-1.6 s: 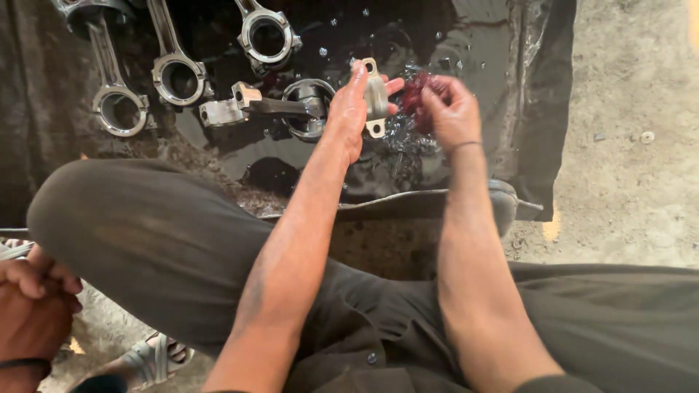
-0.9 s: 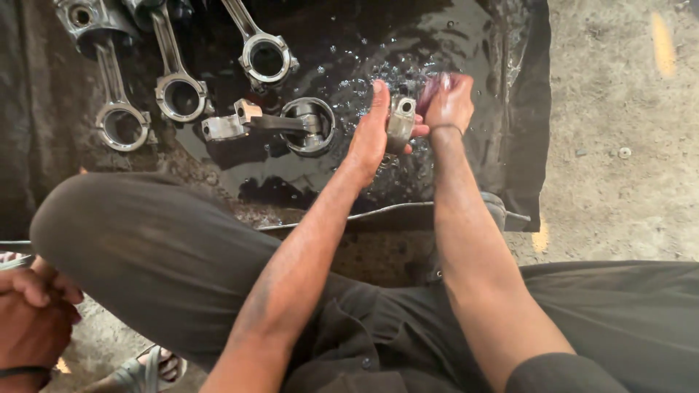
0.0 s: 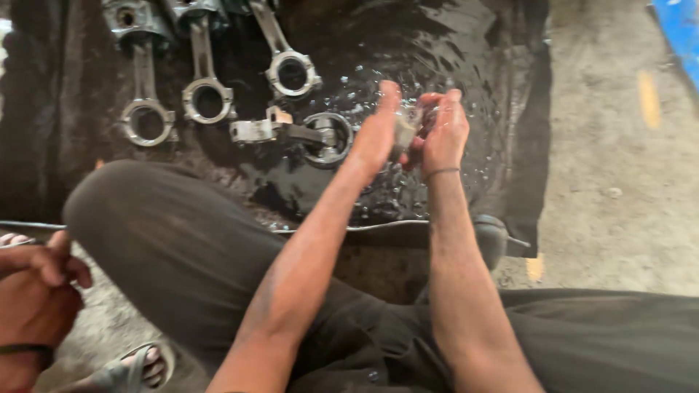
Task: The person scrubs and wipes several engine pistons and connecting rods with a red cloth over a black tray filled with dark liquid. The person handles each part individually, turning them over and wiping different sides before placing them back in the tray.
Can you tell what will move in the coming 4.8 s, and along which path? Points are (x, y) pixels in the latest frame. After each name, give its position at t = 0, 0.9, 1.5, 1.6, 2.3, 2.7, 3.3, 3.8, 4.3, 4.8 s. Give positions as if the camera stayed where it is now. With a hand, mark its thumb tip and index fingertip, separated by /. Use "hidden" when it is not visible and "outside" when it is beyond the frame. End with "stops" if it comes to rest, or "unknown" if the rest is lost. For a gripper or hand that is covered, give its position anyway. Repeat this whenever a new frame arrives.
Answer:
curved metal connecting rod cap: (403, 131) (393, 140) (377, 105) (389, 115) (385, 104) (443, 93) (458, 58) (465, 53) (418, 49) (343, 77)
red cloth: (423, 122) (428, 138) (397, 111) (418, 107) (407, 155) stops
piston with open-ended connecting rod: (297, 133) (297, 133) (297, 133) (297, 133) (297, 133) (311, 132) (322, 112) (327, 116) (304, 111) (294, 106)
left hand: (391, 88)/(423, 111) (386, 112)/(408, 129) (382, 104)/(397, 103) (388, 109)/(406, 110) (387, 98)/(403, 106) (237, 80)/(207, 77) (297, 76)/(288, 71) (312, 76)/(302, 71) (284, 74)/(268, 60) (263, 78)/(244, 61)
right hand: (454, 97)/(428, 105) (430, 133)/(443, 131) (411, 115)/(413, 105) (428, 105)/(422, 102) (387, 126)/(391, 96) (458, 97)/(444, 77) (486, 65)/(454, 59) (489, 60)/(463, 44) (441, 53)/(428, 24) (361, 65)/(349, 55)

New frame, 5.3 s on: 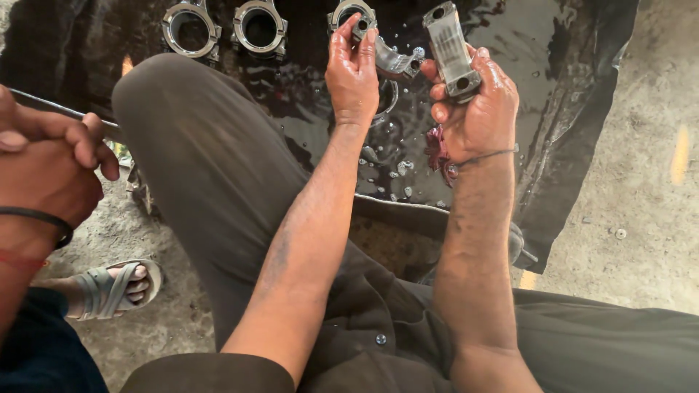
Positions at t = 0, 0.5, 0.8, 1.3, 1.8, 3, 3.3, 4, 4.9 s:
curved metal connecting rod cap: (451, 50) (440, 50) (435, 48) (437, 47) (442, 46) (410, 29) (404, 28) (406, 30) (408, 38)
left hand: (372, 34)/(359, 15) (393, 32)/(388, 17) (411, 36)/(391, 7) (391, 31)/(389, 9) (374, 26)/(357, 4) (379, 34)/(363, 6) (378, 34)/(365, 3) (380, 33)/(365, 9) (387, 40)/(372, 14)
right hand: (487, 47)/(452, 40) (475, 49)/(447, 41) (466, 47)/(442, 35) (467, 47)/(445, 34) (475, 43)/(450, 30) (398, 59)/(429, 8) (412, 69)/(436, 30) (412, 72)/(435, 35) (484, 136)/(526, 122)

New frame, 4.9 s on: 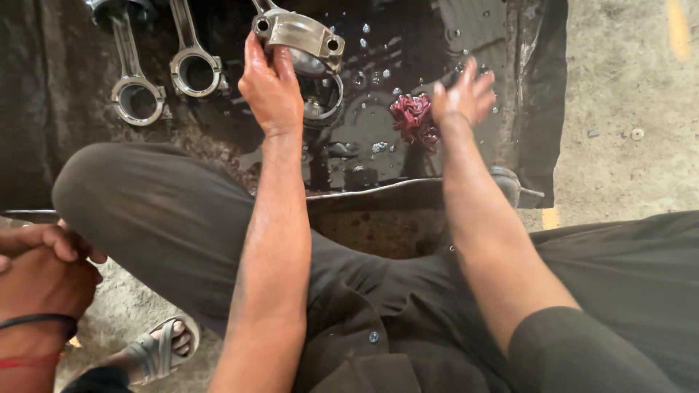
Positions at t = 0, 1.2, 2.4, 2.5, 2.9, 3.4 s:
curved metal connecting rod cap: (299, 34) (289, 28) (280, 26) (281, 30) stops
piston with open-ended connecting rod: (317, 83) (310, 77) stops
dark rod cap bolt: hidden (426, 131) (305, 14) (317, 28) (307, 31) (317, 31)
left hand: (279, 44)/(254, 26) (271, 36)/(249, 21) (265, 41)/(238, 24) (267, 39)/(239, 22) (264, 38)/(237, 23) (270, 40)/(249, 21)
right hand: (438, 90)/(475, 60) (436, 132)/(433, 137) (304, 45)/(307, 6) (312, 47)/outside (299, 51)/(302, 10) (317, 41)/(322, 24)

